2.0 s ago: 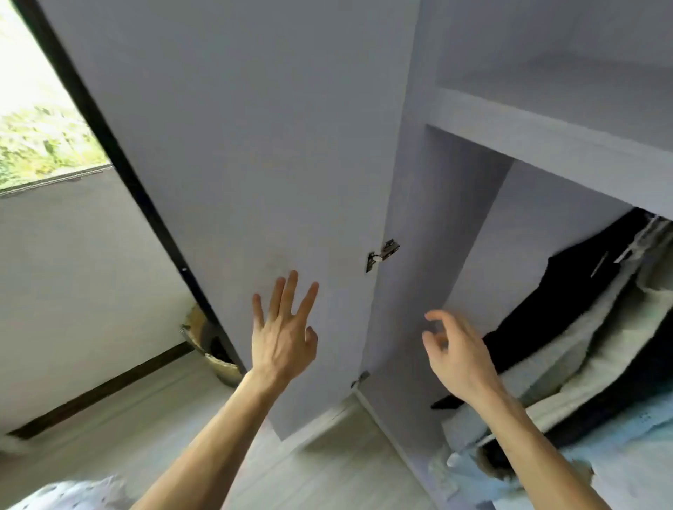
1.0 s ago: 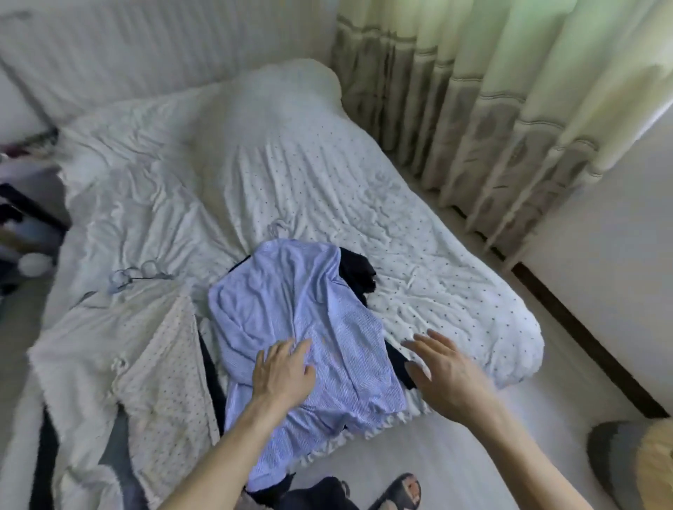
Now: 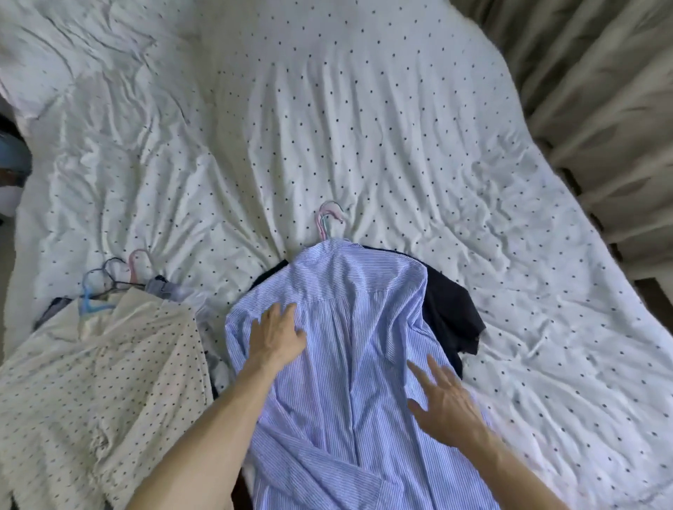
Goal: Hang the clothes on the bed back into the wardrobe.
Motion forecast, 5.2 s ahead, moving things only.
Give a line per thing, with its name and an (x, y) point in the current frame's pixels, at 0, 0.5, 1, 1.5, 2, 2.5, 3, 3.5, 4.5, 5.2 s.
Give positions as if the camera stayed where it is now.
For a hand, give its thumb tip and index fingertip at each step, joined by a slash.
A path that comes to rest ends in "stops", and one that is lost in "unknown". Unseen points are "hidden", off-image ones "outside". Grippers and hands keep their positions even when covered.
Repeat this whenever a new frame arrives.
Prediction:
blue striped shirt on pink hanger: (352, 384) (343, 379) (350, 394) outside outside hidden hidden hidden hidden hidden
left hand: (301, 326)/(292, 300) (306, 268)/(288, 260) (303, 303)/(288, 301) (448, 483)/(439, 496) unknown
right hand: (407, 396)/(412, 356) (380, 402)/(388, 369) (391, 418)/(392, 384) outside/(494, 501) unknown

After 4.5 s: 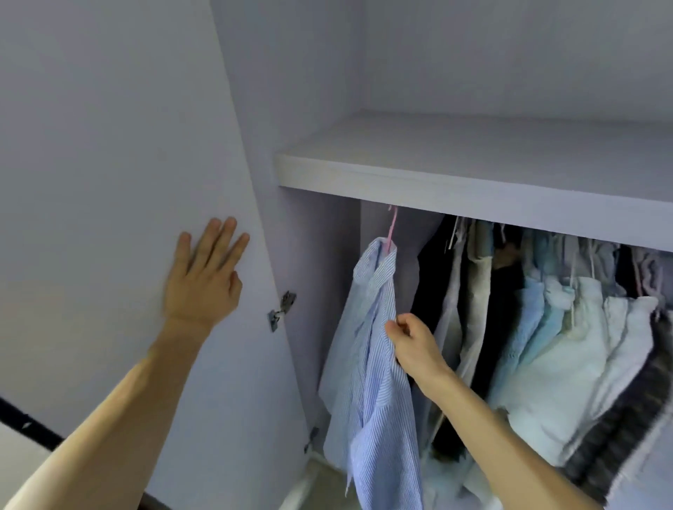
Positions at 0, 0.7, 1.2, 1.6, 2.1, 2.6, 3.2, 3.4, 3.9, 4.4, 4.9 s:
blue striped shirt on pink hanger: (373, 384) (384, 336) (394, 367) (413, 322) stops
left hand: (232, 270)/(239, 231) (234, 264)/(242, 226) (236, 267)/(243, 227) (238, 363)/(230, 322) outside unknown
right hand: (387, 321)/(390, 334) (405, 256)/(405, 262) (410, 293)/(414, 287) (372, 354)/(365, 342) outside unknown

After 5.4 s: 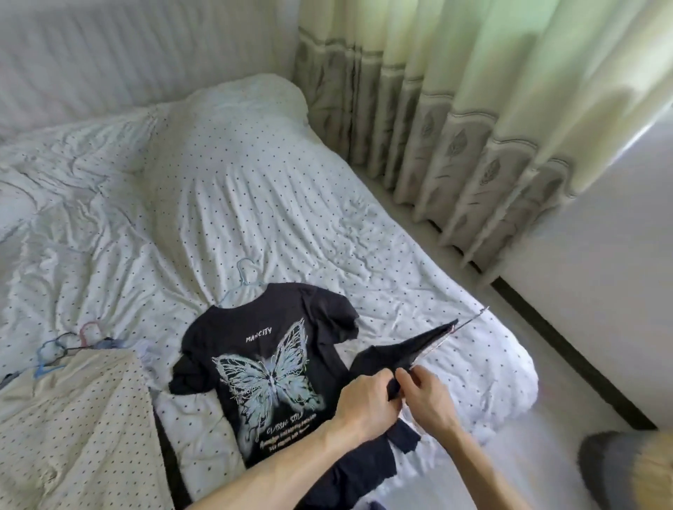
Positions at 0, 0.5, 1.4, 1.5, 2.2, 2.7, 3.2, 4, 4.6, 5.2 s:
black long-sleeved top on pink wire hanger: (379, 431) outside outside outside outside hidden hidden hidden hidden hidden
left hand: (402, 389)/(389, 390) outside unknown
right hand: (399, 371)/(405, 393) outside unknown

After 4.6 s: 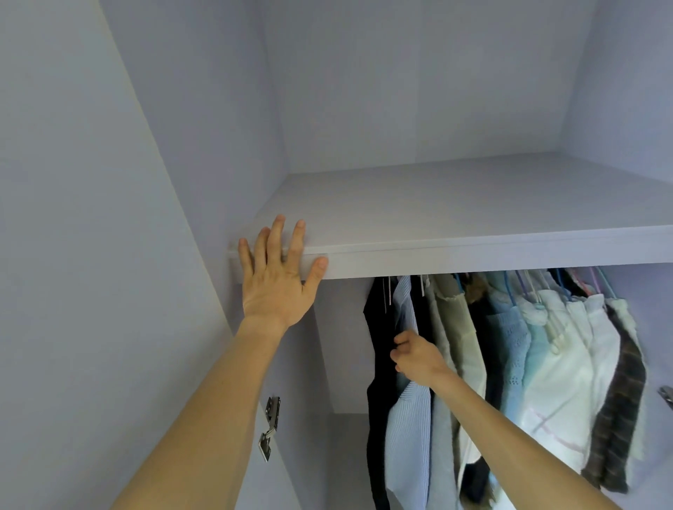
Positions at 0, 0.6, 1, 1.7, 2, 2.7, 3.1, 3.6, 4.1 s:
left hand: (317, 259)/(295, 222) (345, 459)/(336, 411) outside unknown
right hand: (394, 353)/(394, 342) (423, 443)/(411, 420) outside unknown

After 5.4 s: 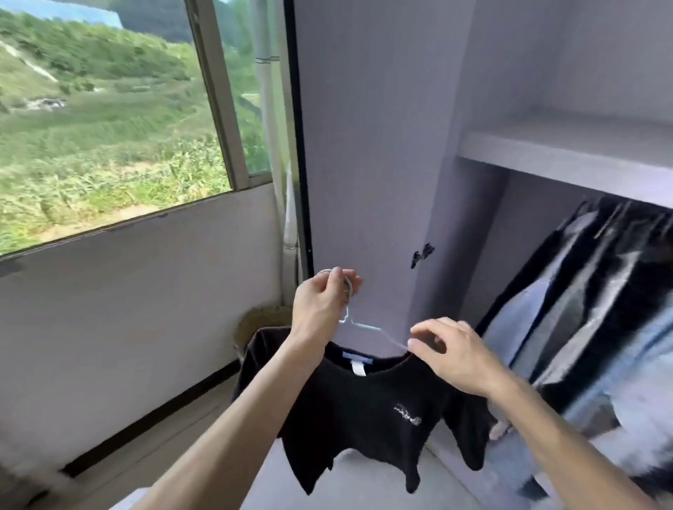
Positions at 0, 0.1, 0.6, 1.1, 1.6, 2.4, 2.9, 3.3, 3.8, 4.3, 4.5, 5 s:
black butterfly T-shirt on light blue hanger: (363, 410) (374, 412) (431, 436) (476, 374) (488, 324) (462, 291) (493, 282) (502, 288) (511, 290) (505, 285) (514, 284) (514, 288)
left hand: (338, 268)/(359, 277) (349, 273)/(371, 282) (461, 269)/(476, 277) (502, 219)/(511, 219) (477, 199)/(472, 185) (439, 188)/(448, 165) (434, 190)/(444, 169) (438, 203)/(441, 184) (439, 206)/(440, 187) (442, 207)/(442, 187) (444, 211)/(444, 189) (424, 233)/(433, 210)
right hand: (410, 342)/(410, 337) (444, 363)/(439, 364) (503, 409)/(504, 420) (519, 343)/(522, 341) (508, 306)/(509, 308) (506, 231)/(515, 230) (522, 228)/(526, 229) (537, 241)/(537, 243) (549, 251)/(554, 255) (535, 246)/(536, 251) (539, 247)/(539, 250) (530, 245)/(537, 248)

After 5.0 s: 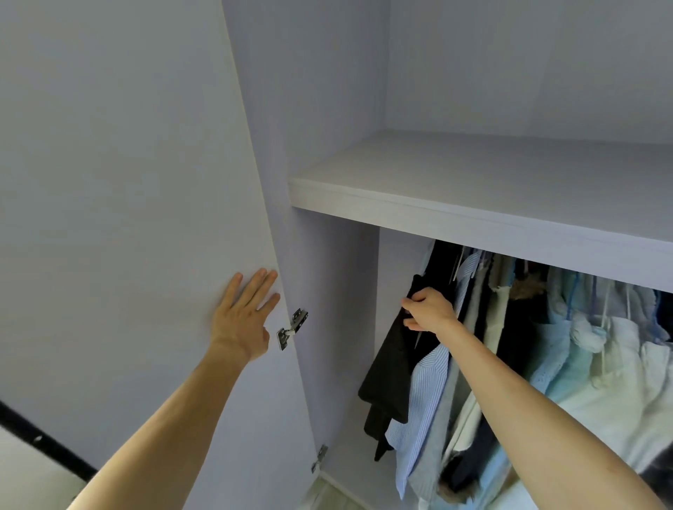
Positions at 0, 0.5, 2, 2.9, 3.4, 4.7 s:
black butterfly T-shirt on light blue hanger: (394, 363) (381, 395) hidden hidden hidden hidden
left hand: (270, 319)/(278, 283) (196, 508)/(189, 459) unknown
right hand: (402, 300)/(411, 298) (316, 468)/(299, 452) unknown

